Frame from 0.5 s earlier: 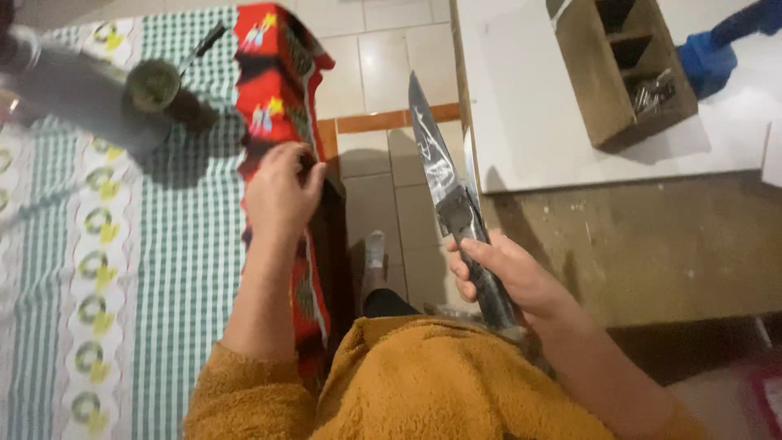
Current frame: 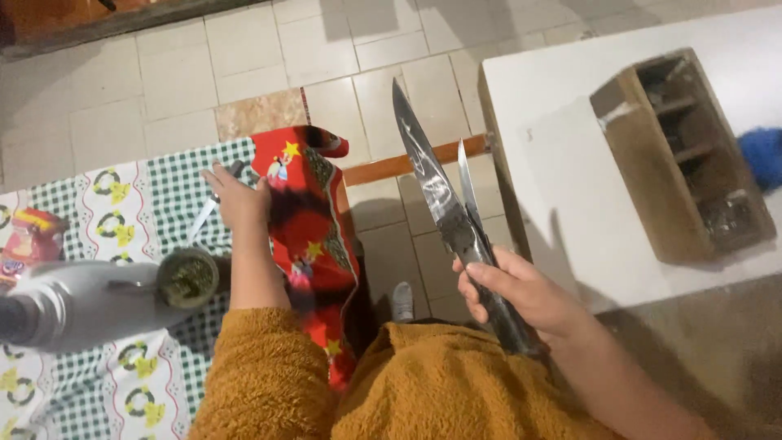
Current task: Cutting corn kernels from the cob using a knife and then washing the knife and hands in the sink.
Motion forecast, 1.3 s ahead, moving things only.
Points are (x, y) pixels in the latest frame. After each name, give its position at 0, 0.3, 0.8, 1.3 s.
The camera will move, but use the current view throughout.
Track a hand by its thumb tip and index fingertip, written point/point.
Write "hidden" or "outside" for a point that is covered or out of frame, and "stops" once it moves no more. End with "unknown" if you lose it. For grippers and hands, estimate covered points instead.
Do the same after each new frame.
bunch of two black-handled knives, large and slim: (456, 222) (419, 133) outside outside
small black-handled knife: (213, 203) (214, 209) outside outside
left hand: (266, 179)/(211, 163) (254, 180)/(244, 176) outside outside
right hand: (474, 268)/(461, 270) (438, 170)/(430, 180) outside outside

